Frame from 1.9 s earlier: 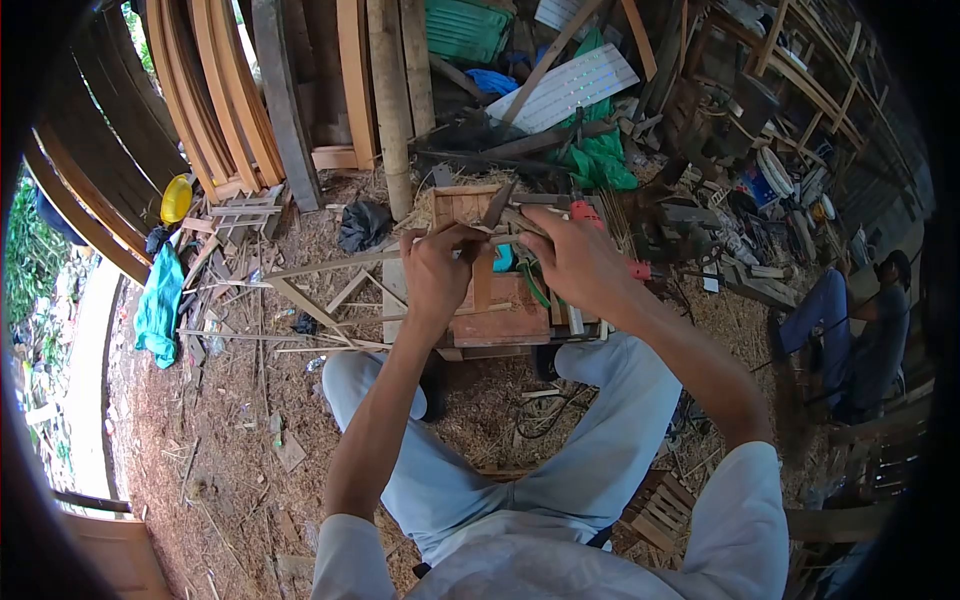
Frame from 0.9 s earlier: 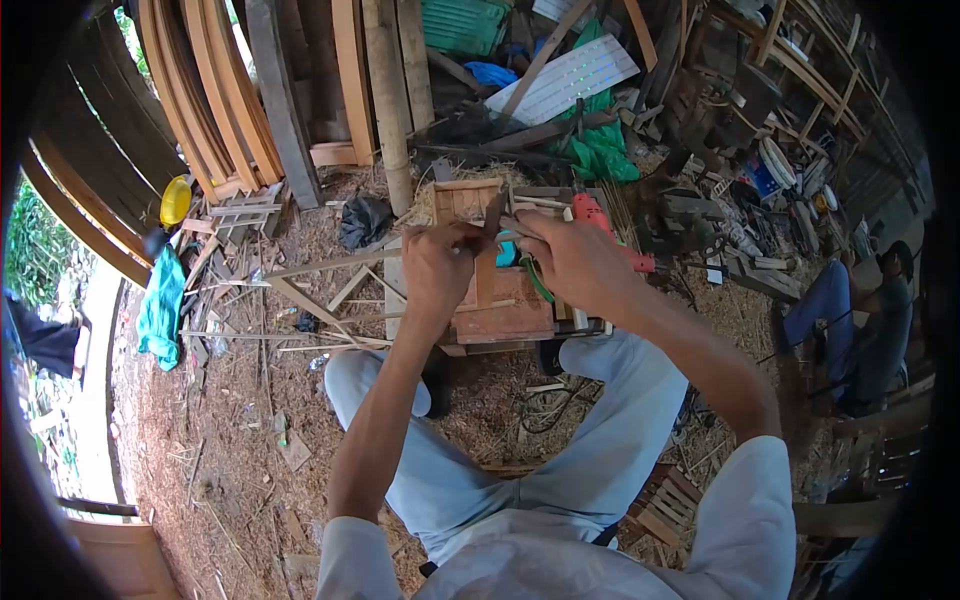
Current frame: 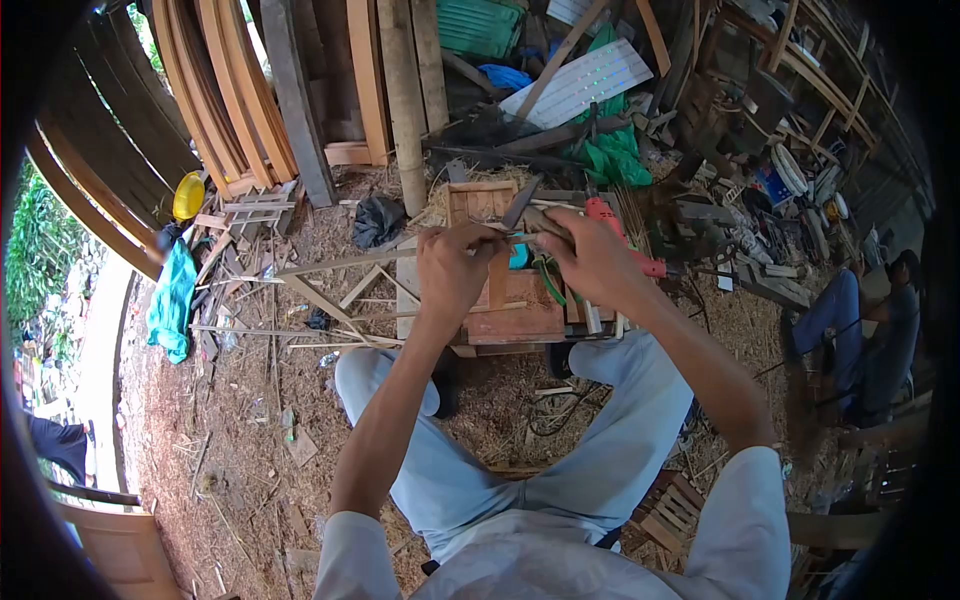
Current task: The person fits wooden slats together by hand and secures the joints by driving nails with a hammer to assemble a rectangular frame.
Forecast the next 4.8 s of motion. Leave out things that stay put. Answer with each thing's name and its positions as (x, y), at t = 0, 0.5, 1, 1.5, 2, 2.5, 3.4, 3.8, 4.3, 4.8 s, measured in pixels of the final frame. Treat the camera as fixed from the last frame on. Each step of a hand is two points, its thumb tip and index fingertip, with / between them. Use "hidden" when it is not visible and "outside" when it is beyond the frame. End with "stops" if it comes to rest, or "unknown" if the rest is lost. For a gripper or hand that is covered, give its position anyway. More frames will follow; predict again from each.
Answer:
wooden slat frame: (387, 255) (402, 223) (397, 232) (473, 87) (479, 48) (493, 58) (399, 254) (399, 257) (399, 258) (397, 265)
hammer with wooden handle: (552, 228) (544, 268) (531, 274) (605, 173) (641, 151) (633, 149) (524, 282) (546, 222) (532, 221) (523, 222)
left hand: (489, 238)/(492, 228) (484, 233)/(489, 220) (478, 232)/(488, 217) (507, 94)/(513, 75) (487, 58)/(496, 38) (519, 70)/(517, 58) (493, 224)/(490, 215) (493, 223)/(490, 213) (498, 227)/(494, 219) (496, 219)/(485, 213)
right hand: (544, 235)/(547, 222) (510, 254)/(517, 253) (501, 244)/(500, 237) (557, 121)/(548, 133) (555, 62)/(559, 72) (561, 72)/(561, 78) (512, 231)/(508, 231) (513, 214)/(522, 210) (511, 218)/(521, 211) (512, 215)/(512, 203)

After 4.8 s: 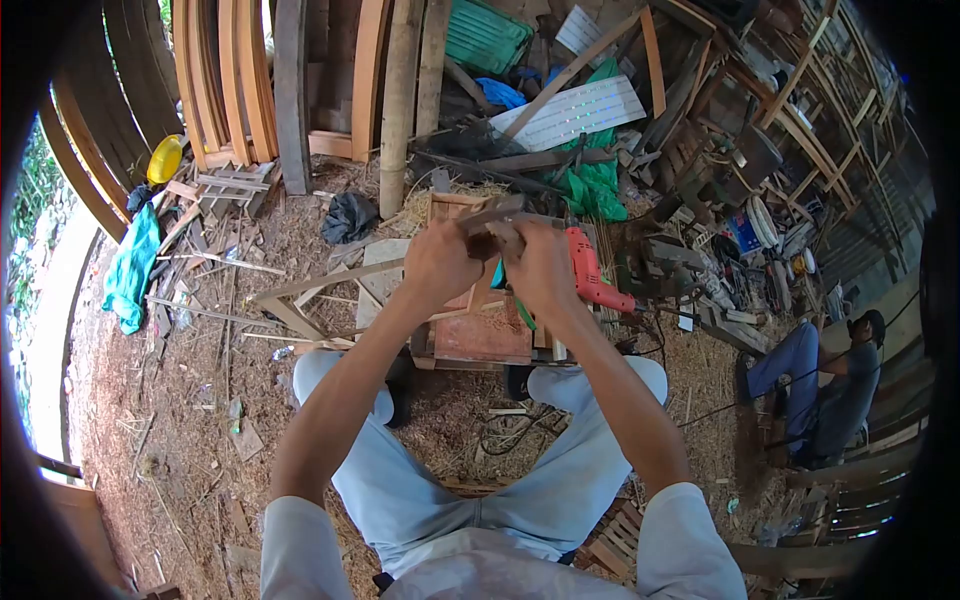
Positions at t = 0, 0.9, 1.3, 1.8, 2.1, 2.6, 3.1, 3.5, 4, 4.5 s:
wooden slat frame: (378, 268) (387, 273) (383, 279) (385, 279) (383, 278) (382, 278) (383, 275) (382, 254) (450, 217) (452, 252)
hammer with wooden handle: (513, 243) (545, 237) (536, 246) (535, 259) (539, 255) (539, 261) (558, 243) (539, 290) (560, 233) (551, 253)
left hand: (485, 237)/(475, 228) (487, 251)/(481, 241) (485, 258)/(479, 246) (487, 256)/(480, 246) (490, 256)/(483, 245) (484, 258)/(481, 248) (485, 256)/(484, 243) (481, 244)/(483, 227) (493, 203)/(492, 187) (483, 242)/(482, 230)
right hand: (502, 235)/(505, 223) (549, 246)/(547, 223) (543, 259)/(540, 238) (542, 274)/(541, 255) (545, 270)/(548, 251) (542, 266)/(545, 258) (561, 252)/(563, 239) (513, 253)/(513, 244) (520, 212)/(517, 203) (514, 235)/(512, 228)

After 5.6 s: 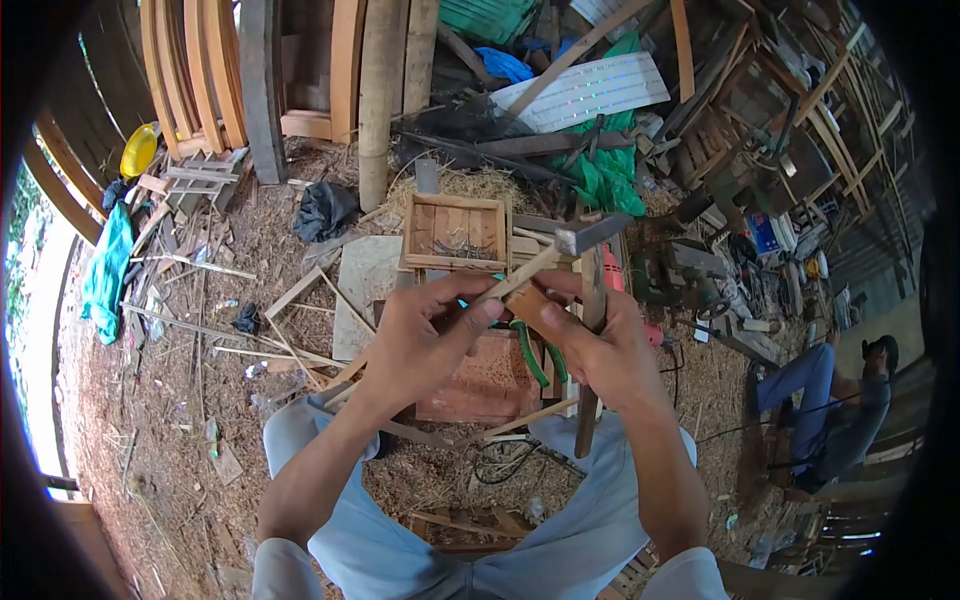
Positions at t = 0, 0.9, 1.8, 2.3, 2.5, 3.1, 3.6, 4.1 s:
wooden slat frame: (427, 330) (426, 335) (427, 328) (355, 303) (358, 318) (332, 326) stops
hammer with wooden handle: (593, 322) (590, 323) (578, 327) (542, 334) (546, 347) (596, 290) (600, 288) (541, 272)
left hand: (492, 302)/(492, 284) (497, 305)/(501, 288) (494, 300)/(486, 286) (503, 270)/(501, 251) (497, 289)/(496, 263) (496, 280)/(495, 258) (492, 285)/(504, 264) (491, 292)/(488, 279)
right hand: (544, 306)/(536, 282) (541, 309)/(533, 287) (531, 302)/(525, 275) (514, 269)/(509, 254) (526, 289)/(522, 273) (609, 307)/(602, 248) (619, 312)/(605, 258) (527, 295)/(543, 259)

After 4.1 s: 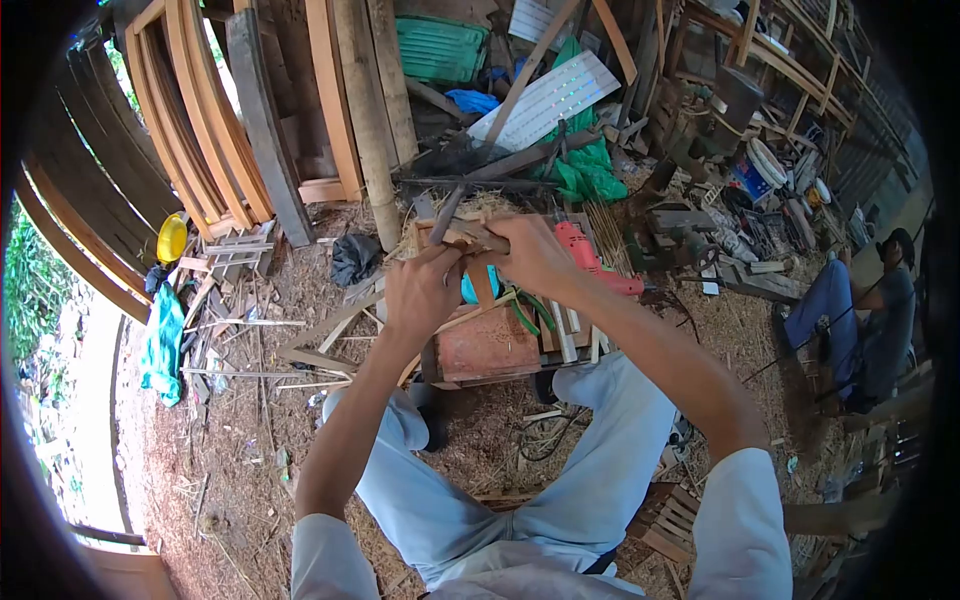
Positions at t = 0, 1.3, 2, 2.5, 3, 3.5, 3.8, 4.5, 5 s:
hammer with wooden handle: (487, 238) (479, 222) (564, 273) (583, 281) (592, 279) (588, 274) (606, 282) (492, 273) (491, 260)
left hand: (460, 258)/(457, 252) (450, 256)/(445, 249) (447, 230)/(438, 220) (454, 235)/(448, 223) (457, 240)/(451, 227) (466, 247)/(462, 233) (467, 251)/(464, 236) (454, 262)/(460, 249) (447, 252)/(445, 245)
right hand: (482, 255)/(487, 230) (490, 250)/(485, 222) (513, 254)/(514, 248) (510, 249)/(512, 251) (514, 239)/(514, 237) (511, 248)/(515, 235) (520, 243)/(523, 237) (484, 243)/(495, 237) (511, 210)/(524, 206)

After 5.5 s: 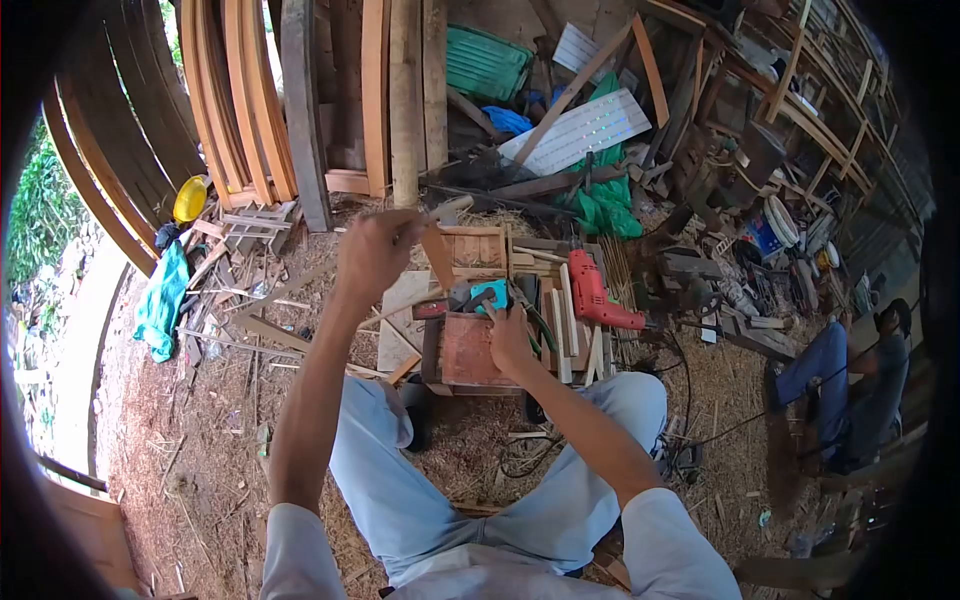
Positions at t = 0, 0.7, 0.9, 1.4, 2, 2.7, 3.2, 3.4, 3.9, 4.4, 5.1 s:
wooden slat frame: (342, 267) (366, 309) (370, 304) (369, 311) (367, 322) (367, 318) (366, 304) (365, 305) (369, 300) (374, 300) (390, 293)
hammer with wooden handle: (502, 330) (519, 352) stops
green-handled pliers: (537, 322) (564, 270) (519, 283) (485, 298) (476, 301) (499, 297) (500, 303) (493, 300) (536, 296) (542, 324) (542, 332)
left hand: (418, 226)/(416, 213) (457, 288)/(453, 279) (451, 283)/(455, 275) (459, 288)/(456, 281) (458, 291)/(455, 286) (458, 292)/(455, 288) (454, 277)/(460, 259) (459, 283)/(458, 270) (457, 274)/(458, 265) (465, 292)/(465, 284) (467, 284)/(472, 272)
right hand: (488, 330)/(496, 315) (557, 269)/(559, 273) (517, 303)/(529, 282) (515, 324)/(528, 283) (511, 340)/(522, 279) (520, 325)/(526, 287) (507, 334)/(507, 300) (495, 332)/(493, 306) (523, 326)/(529, 276) (533, 339)/(559, 304) (484, 290)/(484, 284)

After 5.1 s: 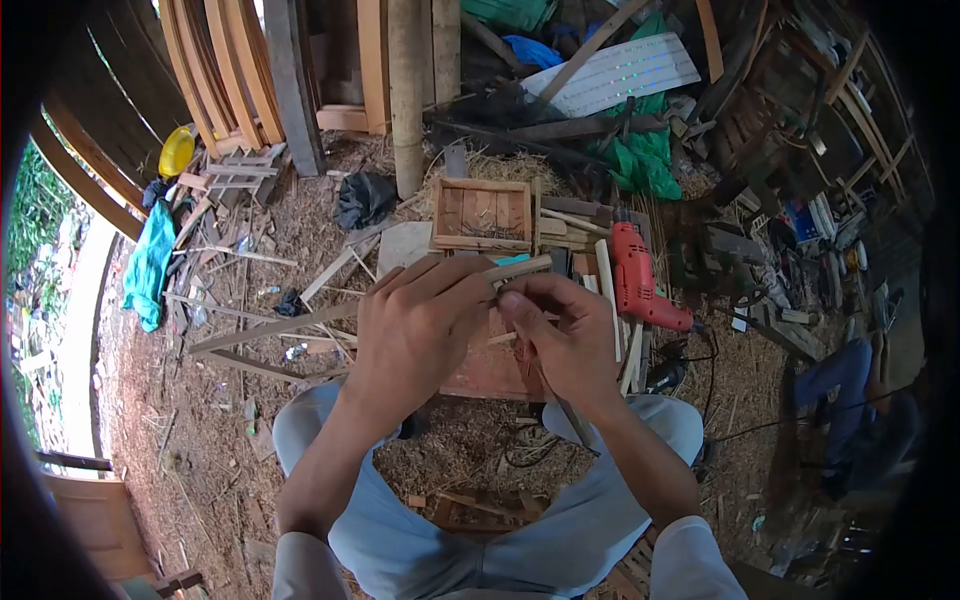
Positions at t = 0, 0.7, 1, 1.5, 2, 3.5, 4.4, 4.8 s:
wooden slat frame: (353, 309) (377, 244) (382, 203) (400, 155) (389, 155) (368, 288) (333, 308) (336, 303)
left hand: (476, 298)/(484, 281) (419, 268)/(431, 246) (512, 268)/(504, 250) (542, 262)/(530, 232) (530, 253)/(516, 220) (491, 319)/(479, 288) (457, 324)/(456, 320) (461, 316)/(457, 302)
right hand: (502, 304)/(502, 289) (529, 246)/(530, 234) (559, 236)/(556, 232) (593, 207)/(587, 207) (581, 212)/(574, 211) (552, 298)/(546, 285) (526, 311)/(523, 292) (510, 300)/(498, 284)

